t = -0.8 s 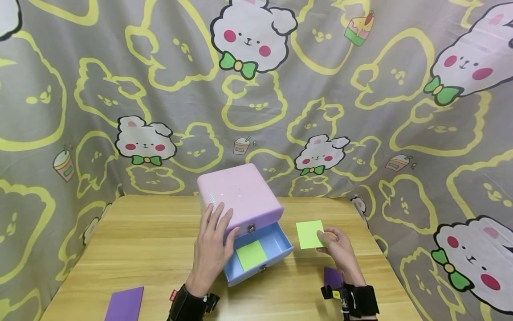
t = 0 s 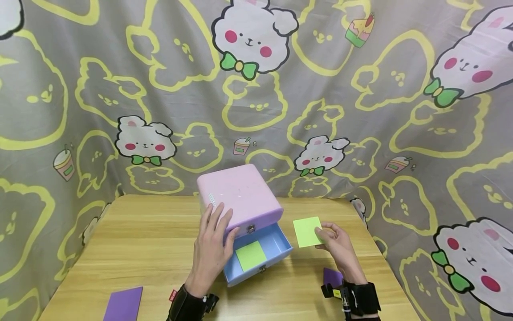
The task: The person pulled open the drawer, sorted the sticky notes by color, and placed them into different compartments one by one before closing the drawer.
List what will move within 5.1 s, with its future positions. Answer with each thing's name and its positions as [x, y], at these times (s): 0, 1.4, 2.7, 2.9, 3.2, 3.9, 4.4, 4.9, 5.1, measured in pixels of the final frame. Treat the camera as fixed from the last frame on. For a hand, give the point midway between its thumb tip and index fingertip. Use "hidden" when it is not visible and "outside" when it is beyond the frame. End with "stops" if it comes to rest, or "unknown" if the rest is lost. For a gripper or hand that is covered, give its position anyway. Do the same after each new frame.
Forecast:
green sticky note pad: [308, 232] [291, 233] [278, 237] [275, 237] [272, 238] [264, 244] [260, 246] [258, 249] [256, 250]
right hand: [318, 229] [301, 229] [287, 233] [285, 235] [282, 236] [273, 239] [271, 240] [268, 244] [266, 245]

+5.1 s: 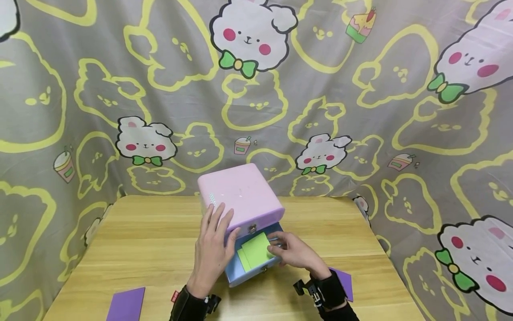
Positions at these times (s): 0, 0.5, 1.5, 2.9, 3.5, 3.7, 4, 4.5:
blue plastic drawer: [260, 257] [260, 257] [260, 257] [253, 244] [253, 238] stops
left hand: [234, 222] [235, 222] [235, 222] [234, 223] [236, 223] [235, 224] [235, 225] [235, 233]
right hand: [267, 245] [268, 246] [262, 297] [244, 273] [241, 262] stops

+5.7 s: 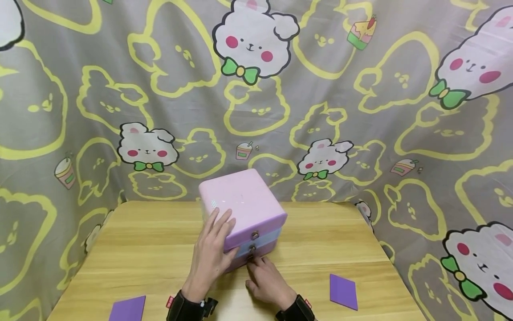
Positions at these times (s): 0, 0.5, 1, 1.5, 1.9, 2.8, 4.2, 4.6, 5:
purple plastic drawer: [252, 256] [252, 256] [252, 256] [252, 256] [251, 254] [252, 256] [254, 274] stops
right hand: [247, 275] [248, 274] [246, 273] [249, 272] [249, 273] [252, 274] [258, 306] stops

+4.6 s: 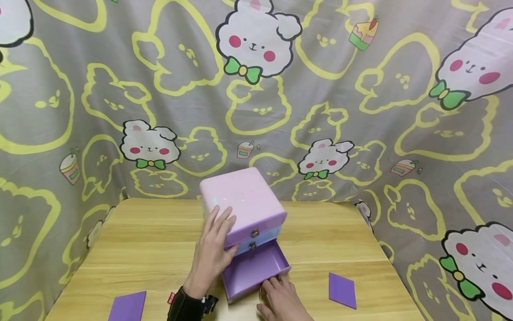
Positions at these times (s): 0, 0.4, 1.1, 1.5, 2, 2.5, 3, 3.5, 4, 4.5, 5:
purple sticky note pad: [342, 291] [342, 291] [342, 291] [342, 291] [342, 291] [336, 287] [339, 289] [338, 291] [338, 298] [336, 297] [329, 283]
right hand: [259, 304] [261, 303] [292, 266] [317, 261] [328, 274] [331, 285] [338, 291] [338, 293] [335, 296] [333, 291] [334, 277]

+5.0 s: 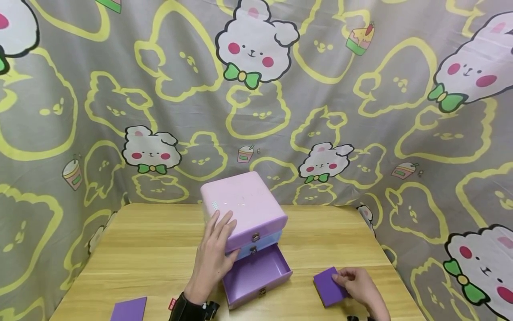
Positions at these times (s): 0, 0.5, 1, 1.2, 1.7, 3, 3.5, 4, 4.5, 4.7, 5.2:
purple sticky note pad: [330, 286] [322, 272] [309, 261] [303, 258] [284, 259] [268, 264] [258, 271] [255, 276] stops
right hand: [336, 282] [329, 266] [318, 257] [311, 255] [293, 255] [273, 258] [270, 264] [268, 265] [267, 260] [271, 249] [268, 229]

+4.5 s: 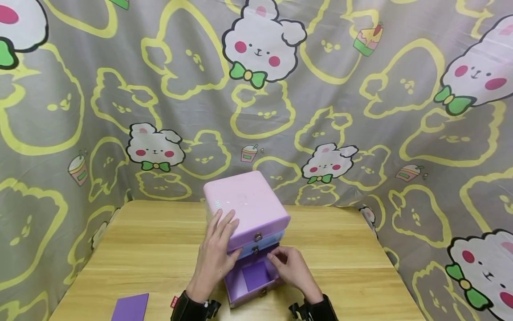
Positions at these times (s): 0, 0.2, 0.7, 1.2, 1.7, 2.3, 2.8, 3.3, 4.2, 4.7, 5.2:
purple sticky note pad: [131, 309] [131, 309] [131, 309] [131, 309] [131, 309] [131, 309] [131, 309] [131, 309] [131, 309] [131, 309] [144, 304]
left hand: [239, 238] [238, 238] [239, 238] [240, 237] [240, 238] [237, 239] [217, 245] [192, 260] [145, 285] [141, 295] [137, 301]
right hand: [269, 260] [274, 249] [271, 229] [264, 221] stops

